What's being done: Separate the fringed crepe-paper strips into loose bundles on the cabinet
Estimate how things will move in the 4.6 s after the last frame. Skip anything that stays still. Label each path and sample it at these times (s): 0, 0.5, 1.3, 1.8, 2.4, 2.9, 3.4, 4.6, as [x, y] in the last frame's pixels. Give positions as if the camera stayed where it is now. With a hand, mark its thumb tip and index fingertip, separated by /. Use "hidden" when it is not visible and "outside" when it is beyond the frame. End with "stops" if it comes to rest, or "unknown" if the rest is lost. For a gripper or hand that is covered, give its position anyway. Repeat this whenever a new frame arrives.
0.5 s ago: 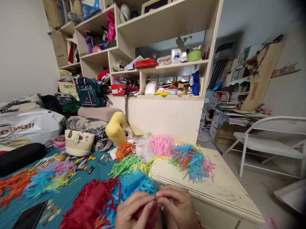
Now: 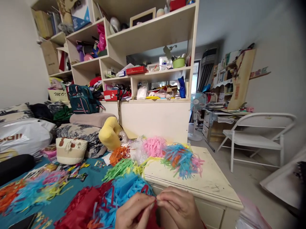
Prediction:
red fringed crepe-paper bundle: [152, 218] [158, 210] [158, 207] [155, 209] [166, 202] [155, 199] [174, 140] [176, 144]
red fringed crepe-paper sheet: [84, 205] [84, 205] [84, 205] [84, 205] [84, 205] [84, 205] [84, 205] [92, 194]
left hand: [150, 206]/[157, 202] [155, 210]/[158, 210] [157, 207]/[162, 207] [160, 209]/[163, 199] [159, 205]/[166, 207] [156, 194]/[159, 195] [64, 228]/[83, 207] [81, 207]/[85, 211]
right hand: [159, 201]/[156, 203] [159, 203]/[159, 206] [160, 204]/[159, 204] [163, 201]/[163, 203] [165, 204]/[166, 201] [163, 178]/[164, 183] [191, 137]/[186, 145] [90, 171]/[93, 172]

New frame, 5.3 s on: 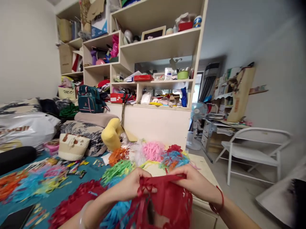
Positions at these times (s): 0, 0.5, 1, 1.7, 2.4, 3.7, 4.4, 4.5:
red fringed crepe-paper sheet: [164, 200] [196, 224] outside outside outside outside outside outside
left hand: [160, 191]/[146, 188] [169, 204]/[172, 208] [172, 217]/outside [156, 209]/[162, 227] [146, 217]/outside outside outside/[158, 228] outside
right hand: [168, 177]/[164, 180] [206, 216]/[197, 218] outside/[171, 211] outside/[171, 221] outside outside outside outside

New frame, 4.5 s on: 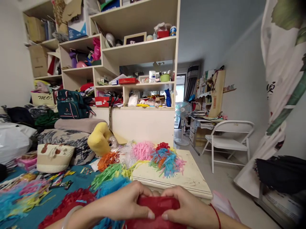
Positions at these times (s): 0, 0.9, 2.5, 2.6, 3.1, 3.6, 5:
red fringed crepe-paper sheet: [157, 211] [163, 222] [162, 224] [162, 224] [161, 217] [166, 228] [171, 223]
left hand: [155, 218]/[146, 216] [146, 219]/outside [157, 225]/outside [157, 225]/outside [152, 213]/[152, 221] outside [161, 221]/outside
right hand: [163, 220]/[159, 213] [190, 227]/outside [171, 224]/outside [172, 224]/outside [175, 220]/[167, 223] outside unknown

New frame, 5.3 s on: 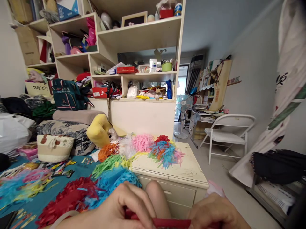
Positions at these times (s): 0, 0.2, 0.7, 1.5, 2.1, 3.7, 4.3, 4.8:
red fringed crepe-paper sheet: [171, 223] [173, 223] [159, 219] [171, 218] [158, 204] [127, 155] [161, 152] [161, 152]
left hand: outside [156, 224]/outside outside [172, 216]/outside [158, 196]/[155, 193] [137, 149]/[138, 150] [165, 151]/[168, 151] [169, 153]/[171, 155]

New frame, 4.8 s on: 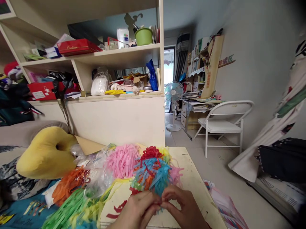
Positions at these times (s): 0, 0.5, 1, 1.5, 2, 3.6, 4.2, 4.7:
red fringed crepe-paper sheet: [143, 204] [140, 194] [155, 204] [156, 200] [162, 220] [147, 199] stops
left hand: [157, 205]/[162, 207] [159, 208]/[161, 205] [154, 201]/[156, 210] [153, 203]/[158, 202] [163, 218]/[161, 223] outside outside outside
right hand: [162, 203]/[162, 202] [159, 207]/[160, 205] [159, 205]/[159, 203] [158, 202]/[161, 203] [168, 217]/[172, 223] outside outside outside

